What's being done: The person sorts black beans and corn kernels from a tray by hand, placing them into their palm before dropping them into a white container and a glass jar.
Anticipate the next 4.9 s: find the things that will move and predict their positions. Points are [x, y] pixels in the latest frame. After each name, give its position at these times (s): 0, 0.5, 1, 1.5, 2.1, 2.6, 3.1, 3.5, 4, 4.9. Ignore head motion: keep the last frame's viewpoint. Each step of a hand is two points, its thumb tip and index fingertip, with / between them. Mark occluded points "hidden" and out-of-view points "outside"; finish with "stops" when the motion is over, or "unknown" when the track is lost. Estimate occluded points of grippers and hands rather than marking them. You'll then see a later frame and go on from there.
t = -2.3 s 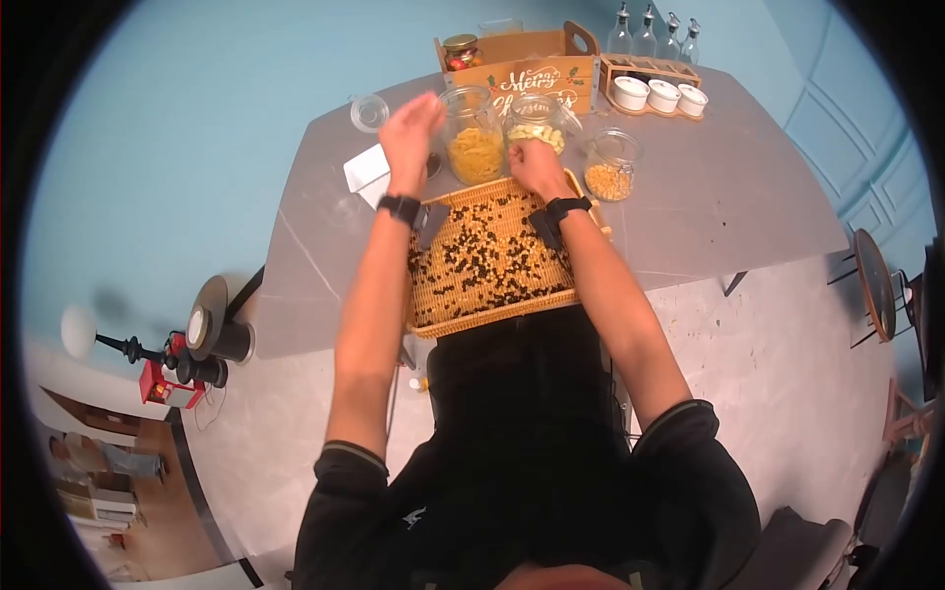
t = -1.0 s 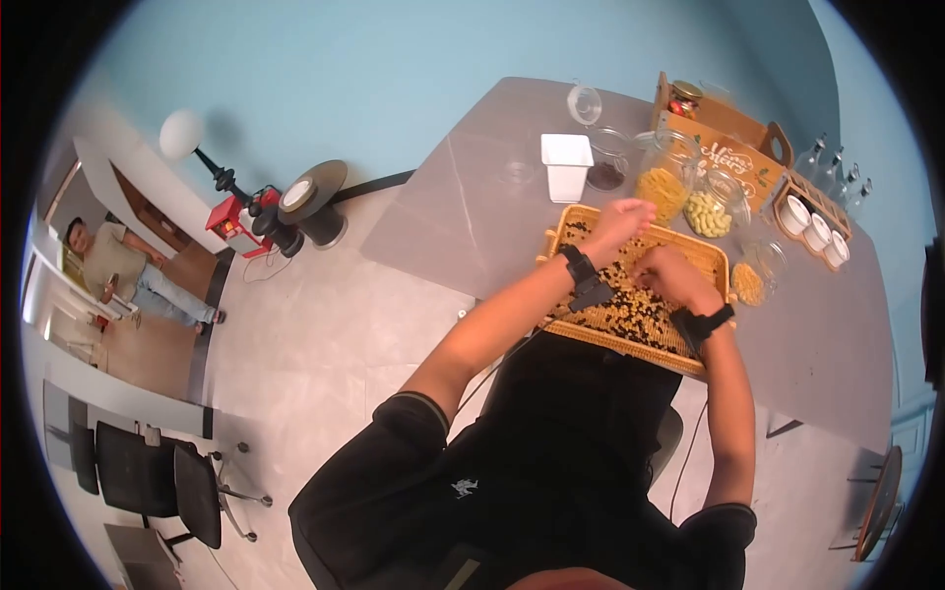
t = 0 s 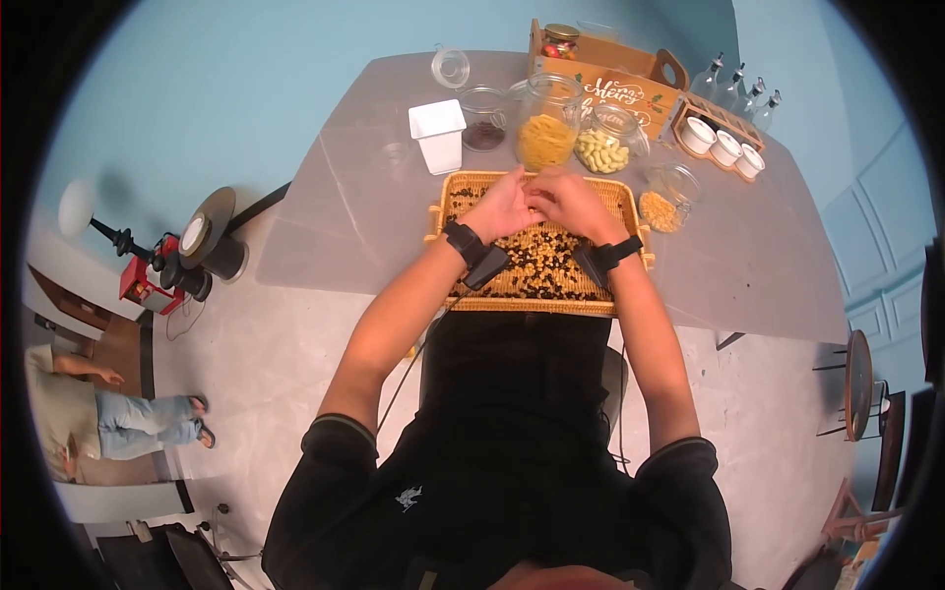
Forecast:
left hand: [523, 167]/[550, 179] [520, 167]/[548, 180] [535, 174]/[555, 181] [541, 184]/[552, 187] [522, 157]/[544, 165] [523, 159]/[545, 168] [522, 162]/[541, 169] [530, 167]/[545, 174] [537, 169]/[547, 173] [539, 175]/[550, 177]
right hand: [534, 199]/[530, 190] [541, 200]/[537, 190] [560, 177]/[560, 175] [679, 162]/[673, 151] [551, 186]/[541, 176] [543, 195]/[530, 186] [536, 193]/[530, 185] [535, 195]/[528, 180] [539, 179]/[537, 177] [679, 149]/[676, 141]

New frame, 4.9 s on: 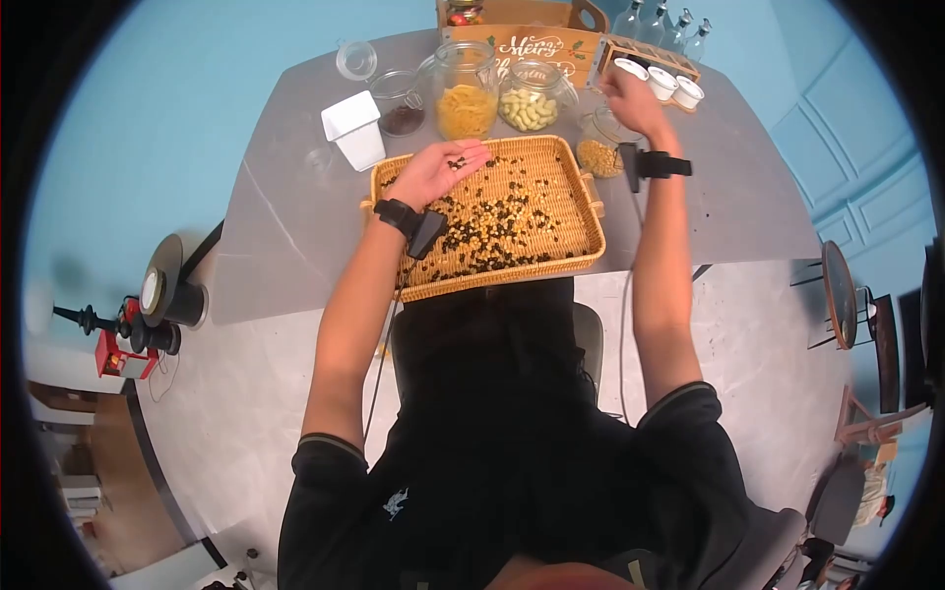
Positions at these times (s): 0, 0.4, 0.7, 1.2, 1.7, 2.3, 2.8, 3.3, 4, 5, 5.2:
left hand: [464, 146]/[477, 145] [451, 135]/[479, 147] [441, 131]/[472, 141] [451, 136]/[478, 141] [445, 132]/[475, 140] [445, 134]/[471, 144] [447, 136]/[474, 141] [452, 140]/[475, 146] [447, 133]/[466, 138] [352, 70]/[373, 90] [356, 65]/[375, 84]
right hand: [607, 90]/[603, 82] [566, 112]/[560, 103] [469, 167]/[452, 165] [470, 151]/[467, 149] [463, 156]/[463, 153] [465, 166]/[465, 162] [465, 141]/[461, 142] [546, 97]/[544, 95] [516, 95]/[512, 89] [490, 128]/[483, 125] [488, 134]/[478, 132]

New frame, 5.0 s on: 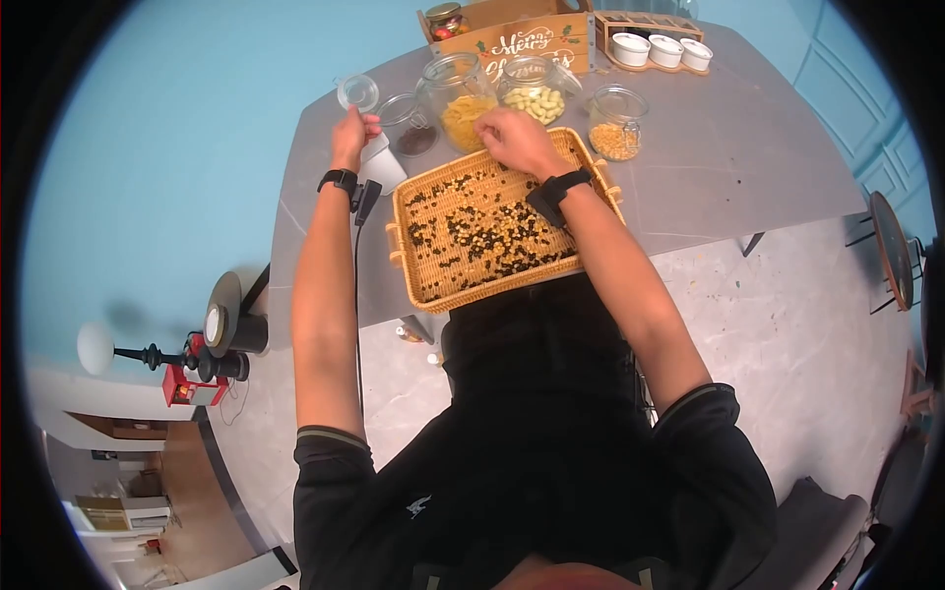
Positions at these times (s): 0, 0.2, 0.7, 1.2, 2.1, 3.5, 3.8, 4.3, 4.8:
left hand: [353, 106]/[378, 119] [354, 101]/[378, 113] [405, 104]/[397, 101] [419, 125]/[404, 125] [448, 117]/[453, 113] [452, 134]/[493, 141] [461, 144]/[485, 138] [451, 137]/[480, 137] [447, 132]/[475, 133]
right hand: [489, 134]/[482, 132] [488, 141]/[479, 141] [489, 147]/[479, 147] [490, 147]/[481, 146] [492, 208]/[486, 204] [468, 160]/[462, 152] [470, 147]/[462, 145] [483, 153]/[461, 147] [486, 157]/[466, 142]

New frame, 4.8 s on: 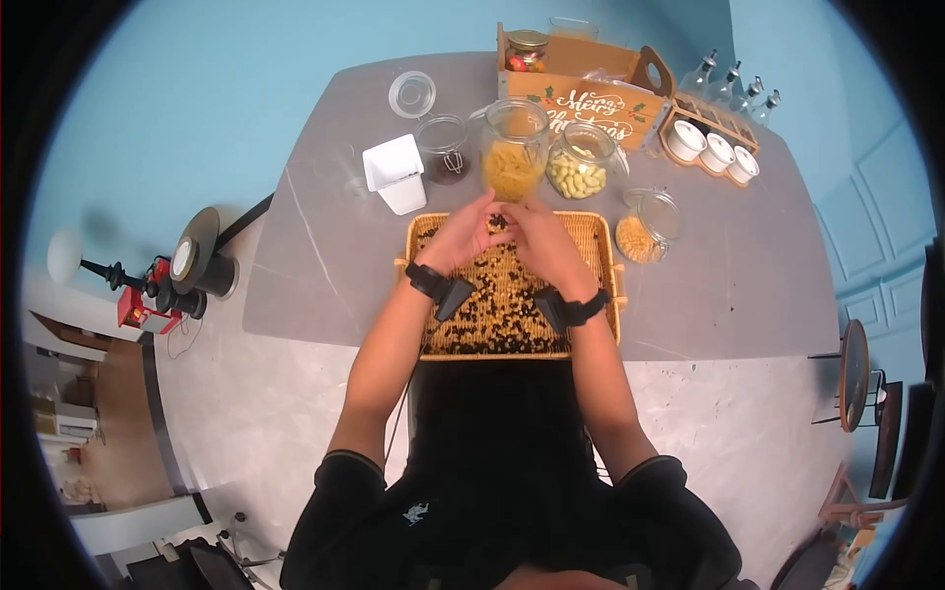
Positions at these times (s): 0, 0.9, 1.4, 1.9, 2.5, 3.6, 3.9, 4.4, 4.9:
left hand: [489, 187]/[515, 195] [493, 185]/[513, 185] [490, 192]/[510, 199] [494, 200]/[513, 208] [494, 198]/[512, 203] [487, 194]/[515, 205] [490, 198]/[514, 205] [498, 200]/[520, 210] [501, 204]/[523, 214]
right hand: [520, 232]/[505, 210] [519, 213]/[506, 195] [513, 211]/[503, 204] [515, 219]/[511, 215] [511, 222]/[506, 216] [497, 248]/[485, 232] [493, 247]/[490, 235] [493, 252]/[498, 242] [505, 221]/[500, 225]

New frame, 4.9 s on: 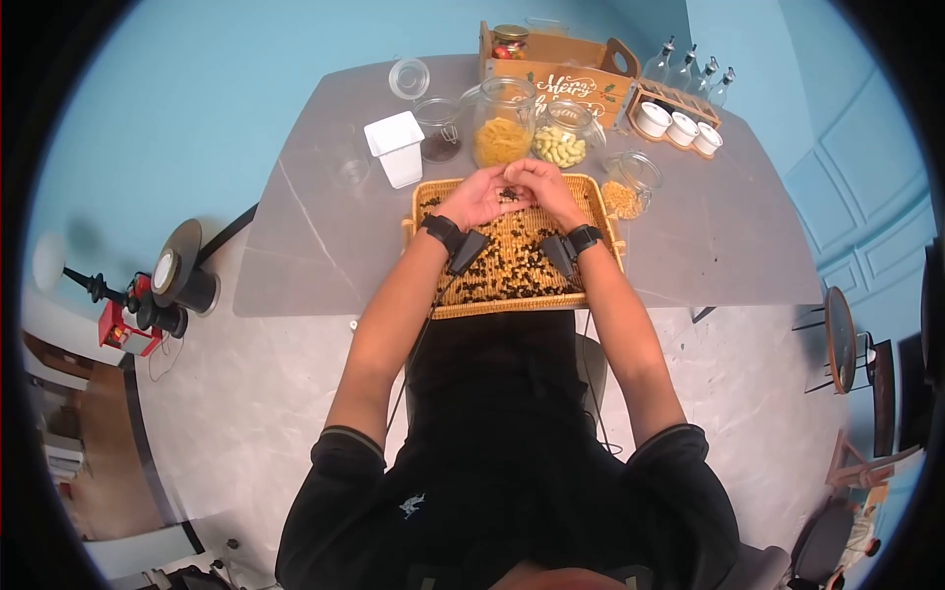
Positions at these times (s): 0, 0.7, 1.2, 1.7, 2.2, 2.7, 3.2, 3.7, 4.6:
left hand: [502, 165]/[523, 173] [515, 176]/[528, 181] [514, 175]/[524, 177] [508, 159]/[506, 182] [487, 141]/[501, 171] [476, 130]/[524, 161] [481, 132]/[531, 162] [487, 132]/[528, 155] [491, 137]/[524, 161]
right hand: [510, 173]/[506, 178] [533, 159]/[527, 160] [650, 166]/[646, 163] [531, 161]/[531, 161] [520, 202]/[507, 194] [485, 200]/[494, 197] [472, 234]/[475, 204] [483, 226]/[487, 224] [537, 148]/[532, 173]

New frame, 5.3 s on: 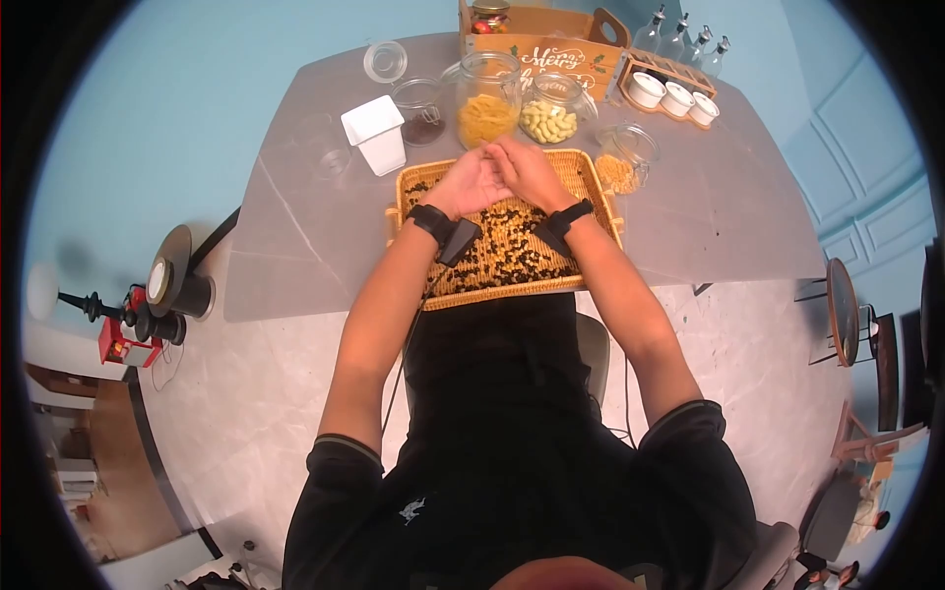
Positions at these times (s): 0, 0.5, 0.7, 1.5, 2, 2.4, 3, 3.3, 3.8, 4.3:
handful of black beans and corn kernels: hidden [500, 180] [497, 176] [481, 169] stops
left hand: [487, 144]/[514, 152] [496, 151]/[514, 151] [491, 146]/[511, 148] [474, 143]/[500, 150] [467, 143]/[486, 145] [465, 144]/[484, 146] [469, 144]/[485, 144] [469, 143]/[485, 142] [472, 140]/[496, 142] [471, 139]/[494, 142]
right hand: [490, 151]/[494, 152] [517, 132]/[500, 149] [515, 132]/[501, 144] [510, 137]/[511, 146] [497, 163]/[490, 154] [494, 164]/[491, 157] [501, 166]/[498, 157] [501, 165]/[496, 153] [572, 120]/[569, 110] [639, 133]/[634, 127]

